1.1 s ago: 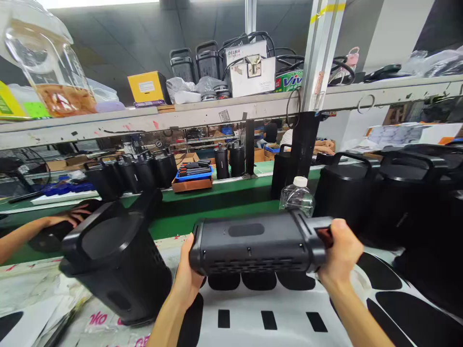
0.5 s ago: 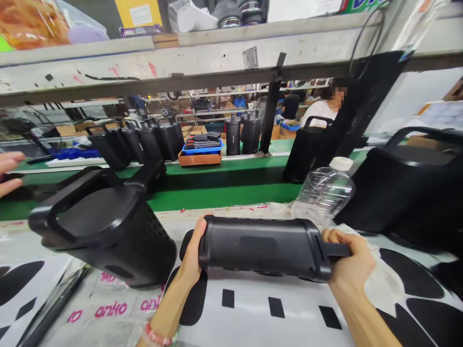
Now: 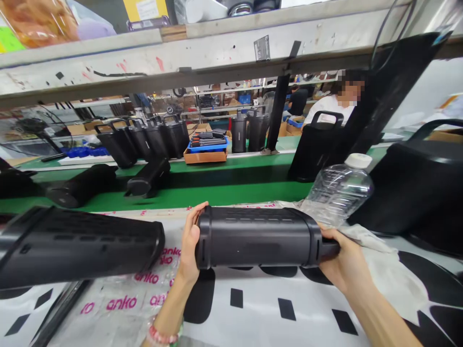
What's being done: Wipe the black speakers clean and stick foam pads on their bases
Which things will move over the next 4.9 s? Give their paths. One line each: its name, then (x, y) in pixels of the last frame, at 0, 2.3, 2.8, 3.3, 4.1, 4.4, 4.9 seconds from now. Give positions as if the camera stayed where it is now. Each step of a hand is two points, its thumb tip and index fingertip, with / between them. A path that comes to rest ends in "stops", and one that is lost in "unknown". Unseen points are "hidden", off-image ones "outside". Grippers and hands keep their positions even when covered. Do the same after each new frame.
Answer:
black Merkury speaker with handle: (258, 237) (244, 244) (262, 251) (260, 247) (268, 242) (263, 244) (257, 242)
white wiping cloth: (387, 273) (281, 217) (338, 242) (328, 235) (235, 235) (244, 291) (273, 244)
left hand: (194, 224)/(204, 207) (201, 215)/(206, 217) (203, 215)/(211, 210) (206, 220)/(216, 218) (207, 220)/(218, 220) stops
right hand: (317, 232)/(306, 217) (293, 251)/(279, 234) (347, 232)/(343, 236) (336, 223)/(331, 230) (224, 260)/(208, 243) (235, 319)/(216, 308) (253, 216)/(258, 223)

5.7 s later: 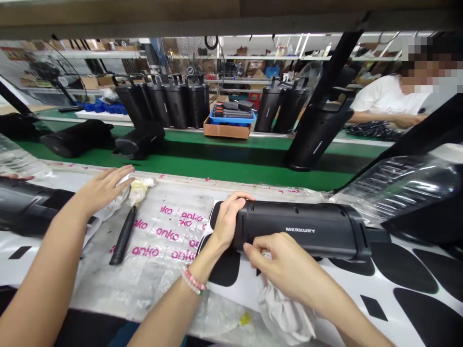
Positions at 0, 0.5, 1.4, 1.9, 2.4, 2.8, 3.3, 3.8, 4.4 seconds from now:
white wiping cloth: (285, 311) (278, 306) (276, 306) (264, 307) (246, 303) (240, 304) (238, 304) (240, 306) (242, 309)
right hand: (247, 242)/(262, 271) (244, 243)/(255, 272) (245, 245)/(257, 272) (240, 245)/(257, 268) (238, 244)/(249, 275) (238, 248)/(236, 277) (235, 249)/(232, 280) (236, 247)/(235, 281) (237, 250)/(236, 285)

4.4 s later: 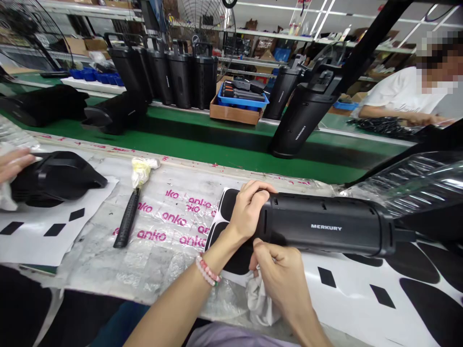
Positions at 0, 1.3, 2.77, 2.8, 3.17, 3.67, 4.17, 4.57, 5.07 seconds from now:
black Merkury speaker with handle: (325, 226) (323, 225) (324, 225) (324, 225) (324, 225) (325, 222) (319, 226) (315, 230) (319, 230)
white wiping cloth: (262, 299) (260, 298) (262, 300) (262, 300) (263, 300) (271, 300) outside (457, 310) (437, 274)
left hand: (263, 191)/(277, 197) (263, 190)/(277, 196) (263, 190)/(277, 195) (263, 190)/(277, 195) (263, 190)/(276, 195) (262, 190)/(275, 194) (261, 190)/(274, 194) (266, 195)/(274, 197) (265, 193)/(265, 194)
right hand: (254, 239)/(253, 275) (254, 237)/(251, 273) (251, 235)/(249, 275) (251, 236)/(250, 275) (254, 241)/(252, 277) (261, 236)/(259, 274) outside (377, 248)/(389, 222) (427, 240)/(408, 228)

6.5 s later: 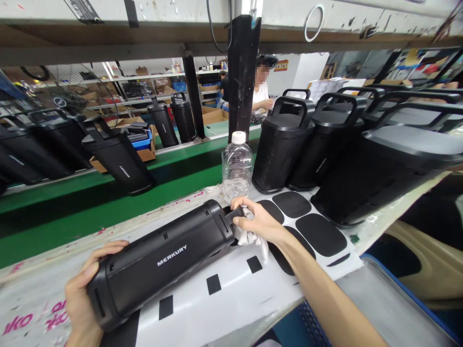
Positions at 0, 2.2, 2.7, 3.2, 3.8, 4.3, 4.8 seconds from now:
black Merkury speaker with handle: (166, 260) (201, 304) (219, 301) (186, 298) (116, 293) (163, 281) (209, 267)
white wiping cloth: (251, 234) (268, 235) hidden hidden (183, 222) (222, 234) (231, 225)
left hand: (101, 262)/(114, 254) outside/(91, 332) outside/(110, 302) outside/(69, 283) (134, 292)/(65, 235) (159, 322)/(98, 256) (181, 300)/(131, 255)
right hand: (237, 220)/(237, 212) (248, 214)/(249, 221) unknown

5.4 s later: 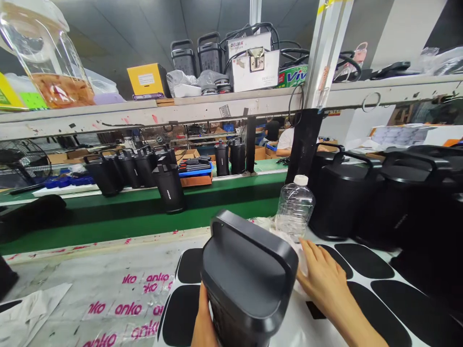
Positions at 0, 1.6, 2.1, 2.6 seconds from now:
black Merkury speaker with handle: (245, 294) hidden hidden (261, 241)
white wiping cloth: (297, 254) (320, 271) stops

